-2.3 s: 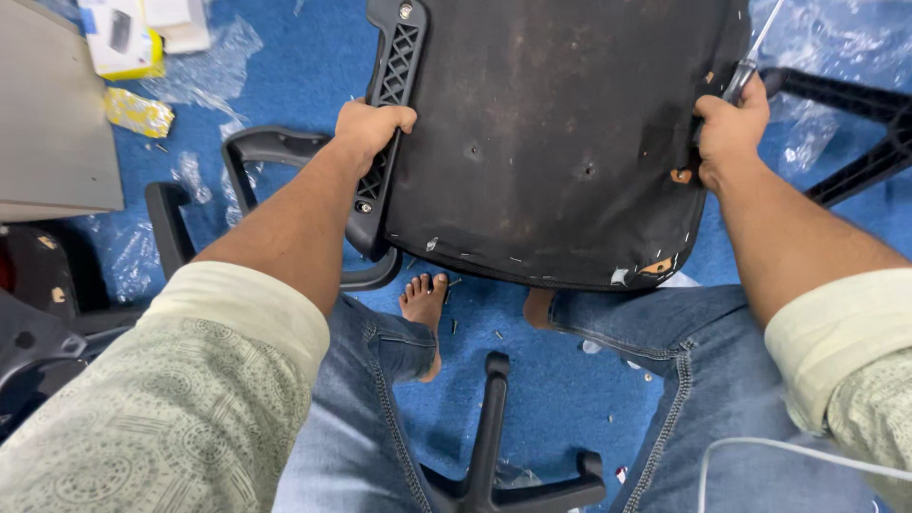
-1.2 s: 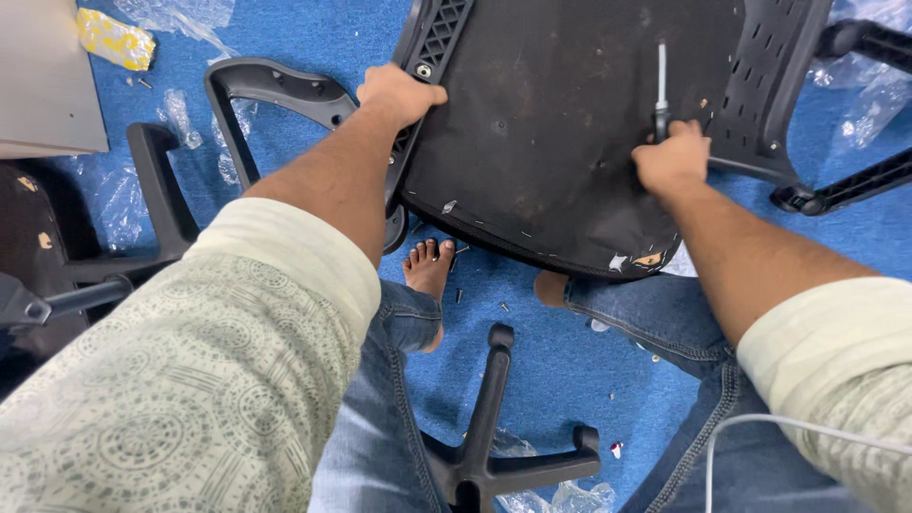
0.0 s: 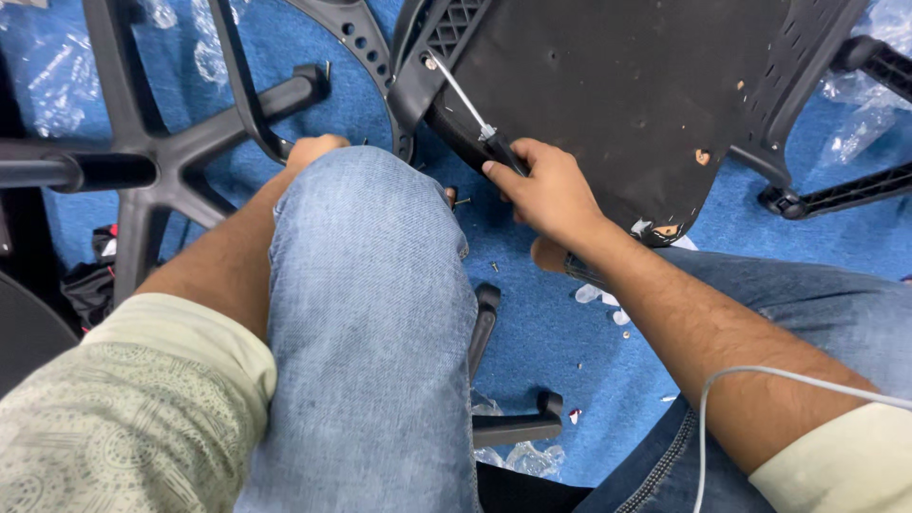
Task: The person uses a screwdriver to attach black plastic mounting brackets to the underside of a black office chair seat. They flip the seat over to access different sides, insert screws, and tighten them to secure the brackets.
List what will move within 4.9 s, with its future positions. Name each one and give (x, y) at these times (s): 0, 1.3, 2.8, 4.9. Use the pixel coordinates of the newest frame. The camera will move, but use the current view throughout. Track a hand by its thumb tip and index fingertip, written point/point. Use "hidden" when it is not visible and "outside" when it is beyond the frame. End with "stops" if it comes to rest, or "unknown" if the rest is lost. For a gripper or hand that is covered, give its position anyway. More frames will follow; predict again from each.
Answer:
black plastic armrest bracket: (321, 50) (321, 50) (321, 50) (622, 60)
black-handled screwdriver: (487, 135) (480, 180) (477, 203) (719, 91)
left hand: (353, 152)/(356, 161) (433, 187)/(400, 180) (346, 121)/(359, 165) (550, 108)/(506, 71)
right hand: (486, 167)/(504, 181) (459, 195)/(466, 194) (457, 180)/(452, 191) (788, 37)/(756, 48)

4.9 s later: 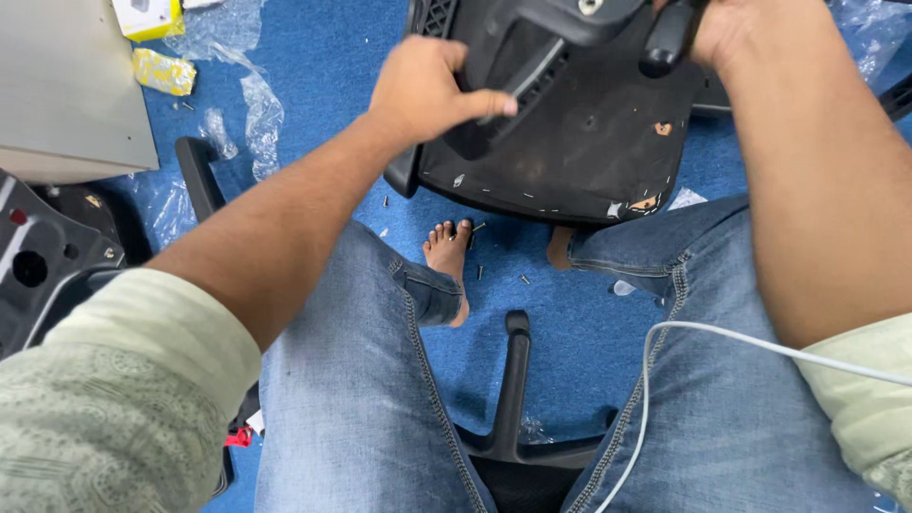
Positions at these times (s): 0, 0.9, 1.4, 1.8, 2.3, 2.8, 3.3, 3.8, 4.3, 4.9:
black chair seat with one armrest attached: (584, 128) (584, 128) (584, 128) (570, 82) (541, 77) (553, 67) (597, 53) (578, 60) outside outside
black plastic armrest bracket: (549, 43) (715, 88) (788, 100) (785, 111) (782, 123) (774, 121) (825, 120) (832, 120) (736, 89) (731, 18)
black-handled screwdriver: (673, 29) (776, 103) (884, 106) (873, 110) (861, 115) (848, 111) outside outside (868, 78) (752, 61)
handful of metal screws: hidden (483, 129) (514, 196) hidden hidden hidden hidden hidden hidden hidden
left hand: (506, 112)/(453, 95) (510, 121)/(519, 123) (538, 160)/(538, 179) (567, 190)/(554, 209) (505, 170)/(502, 202) (511, 155)/(512, 173) (548, 115)/(543, 133) (533, 131)/(529, 164) (637, 35)/(602, 69) (692, 126)/(672, 124)
right hand: outside (737, 55)/(725, 67) (878, 32)/(871, 48) unknown

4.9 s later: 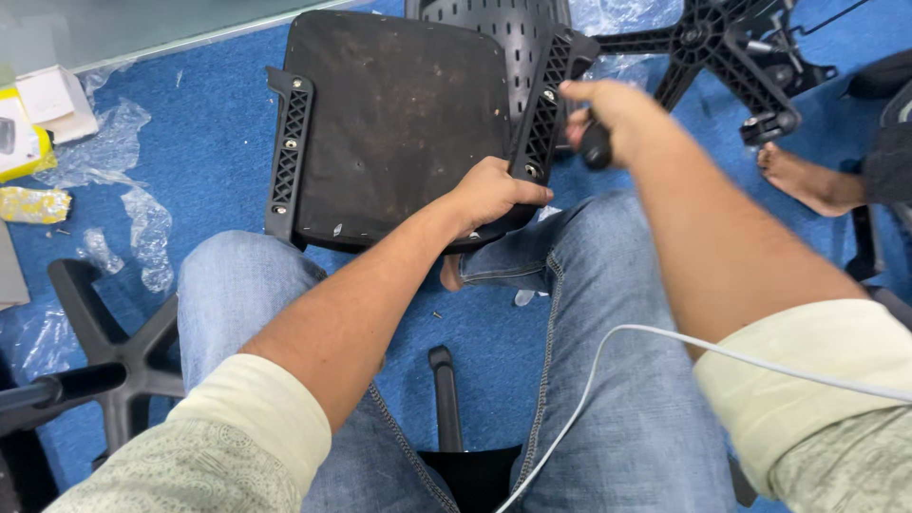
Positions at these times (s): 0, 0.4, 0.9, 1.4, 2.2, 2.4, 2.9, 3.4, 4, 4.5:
black chair seat with one armrest attached: (399, 125) (399, 125) (399, 125) (434, 171) (433, 216) (404, 193) (410, 149) (356, 154) (328, 180) (317, 157)
black plastic armrest bracket: (542, 121) (520, 100) (603, 120) (588, 154) (584, 171) (578, 173) (540, 142) (484, 153) (476, 156) (482, 162)
black-handled screwdriver: (594, 140) (560, 168) (625, 160) (627, 189) (630, 203) (639, 210) (589, 190) (530, 177) (521, 179) (510, 202)
left hand: (548, 198)/(537, 197) (537, 171)/(523, 174) (428, 200)/(433, 216) (407, 248)/(425, 270) (378, 210)/(381, 213) (349, 178)/(361, 186) (328, 183)/(345, 200) (335, 188)/(343, 208) (326, 180)/(332, 194) (337, 161)/(344, 181)
right hand: (566, 83)/(571, 105) (513, 121)/(519, 146) (597, 113)/(582, 123) (596, 144)/(598, 159) (594, 158)/(594, 171) (599, 160)/(594, 173) (548, 147)/(541, 160) (491, 143)/(494, 157) (471, 151)/(488, 161) (491, 135)/(479, 172)

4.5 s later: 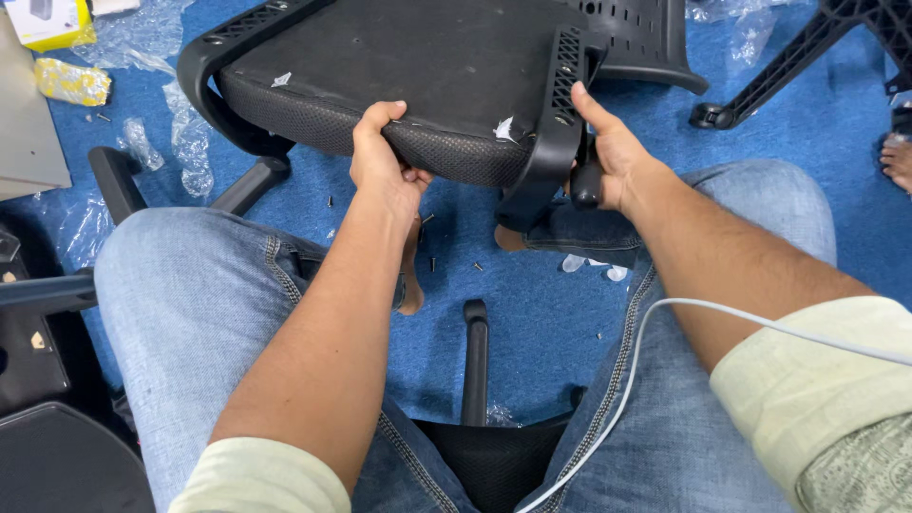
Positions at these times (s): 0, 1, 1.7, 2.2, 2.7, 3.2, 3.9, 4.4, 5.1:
black chair seat with one armrest attached: (406, 71) (418, 60) (410, 57) (406, 63) (409, 64) outside (353, 65) (361, 79) (397, 58)
black plastic armrest bracket: (559, 114) (551, 104) (549, 102) (540, 99) (548, 97) outside outside (593, 21) (628, 23)
black-handled screwdriver: (586, 164) (574, 143) (571, 147) (560, 150) (569, 152) (628, 27) (651, 52) (691, 144) (711, 94)
left hand: (395, 102)/(399, 127) (310, 56)/(321, 117) (396, 59)/(411, 118) (283, 31)/(330, 75) (308, 47)/(326, 63) (209, 32)/(243, 50) (237, 210)/(274, 234) (271, 249)/(287, 291) (205, 163)/(220, 243)
right hand: (574, 81)/(553, 126) (551, 76)/(546, 102) (548, 76)/(543, 100) (537, 80)/(537, 105) (547, 78)/(543, 99) outside outside/(577, 25) (612, 47)/(598, 88) outside/(596, 40)

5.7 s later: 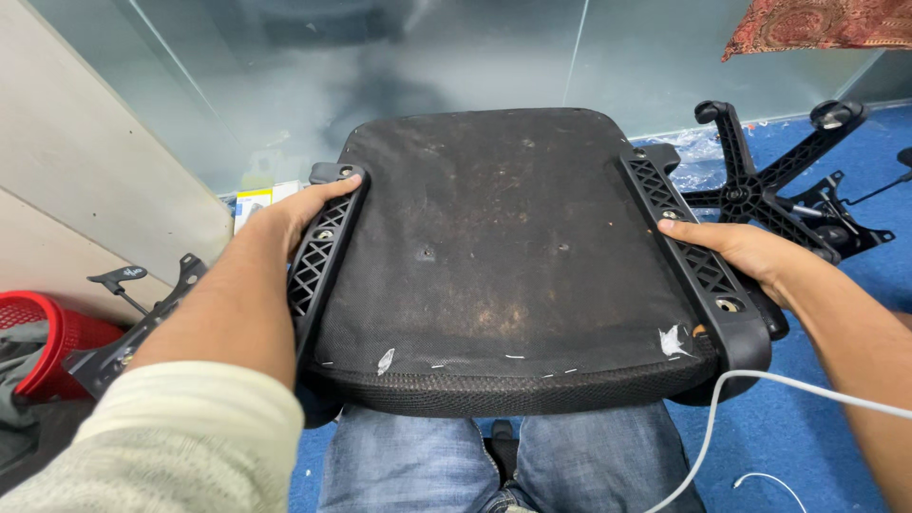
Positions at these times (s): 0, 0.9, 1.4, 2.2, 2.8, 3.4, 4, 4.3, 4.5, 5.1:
black chair seat with one armrest attached: (499, 256) (498, 281) (486, 300) (475, 282) (470, 286) (470, 277) (478, 281) (473, 289) (476, 289) (481, 288)
black plastic armrest bracket: (687, 249) (703, 293) (684, 290) (699, 288) (685, 290) (684, 274) (690, 270) stops
black-handled screwdriver: (770, 316) (778, 369) (764, 365) (821, 413) (797, 403) (796, 407) (806, 396) (821, 420) (819, 423) (790, 419)
left hand: (358, 181)/(349, 213) (352, 207)/(353, 227) (543, 186)/(527, 183) (662, 242)/(657, 230) (639, 251)/(652, 225) (691, 323)/(703, 297) (724, 357)/(716, 297) (721, 348)/(714, 291) (721, 348)/(713, 289) (703, 348)/(709, 315)
right hand: (665, 228)/(662, 262) (678, 272)/(675, 287) (662, 268)/(655, 283) (766, 435)/(753, 352) (735, 425)/(730, 352) (737, 403)/(732, 357) (732, 332)/(727, 353) (757, 391)/(754, 379) (767, 416)/(764, 378) (742, 399)/(738, 347)

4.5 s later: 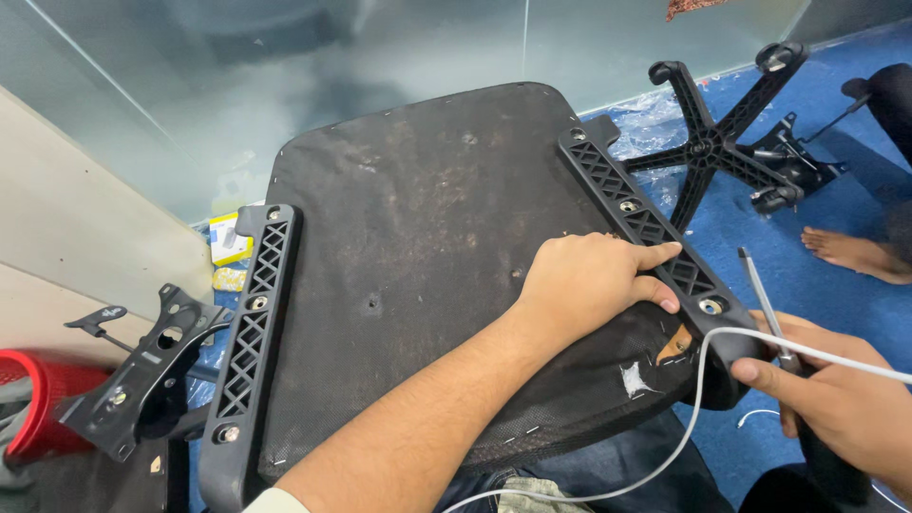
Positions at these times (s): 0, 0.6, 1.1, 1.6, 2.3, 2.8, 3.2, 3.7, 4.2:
black plastic armrest bracket: (644, 228) (656, 224) (647, 227) (639, 215) (637, 216) (642, 220) (627, 229) (649, 285) (649, 285)
black-handled screwdriver: (792, 370) (756, 372) (748, 382) (739, 357) (755, 375) (768, 308) (725, 234) (631, 219) (593, 229)
handful of metal screws: hidden hidden hidden hidden hidden hidden hidden (504, 232) (488, 223)
left hand: (682, 310)/(673, 251) (663, 312)/(670, 277) (637, 446)/(618, 299) (639, 371)/(624, 285) (658, 377)/(672, 274) (674, 381)/(676, 281) (693, 345)/(682, 293) (486, 169)/(544, 186) (451, 149)/(525, 176)
right hand: (741, 370)/(737, 332) (709, 357)/(702, 307) (676, 404)/(699, 340) (672, 372)/(692, 314) (710, 364)/(713, 313) (754, 273)/(718, 268) (700, 193)/(673, 189) (598, 181)/(580, 188) (538, 204)/(545, 205)

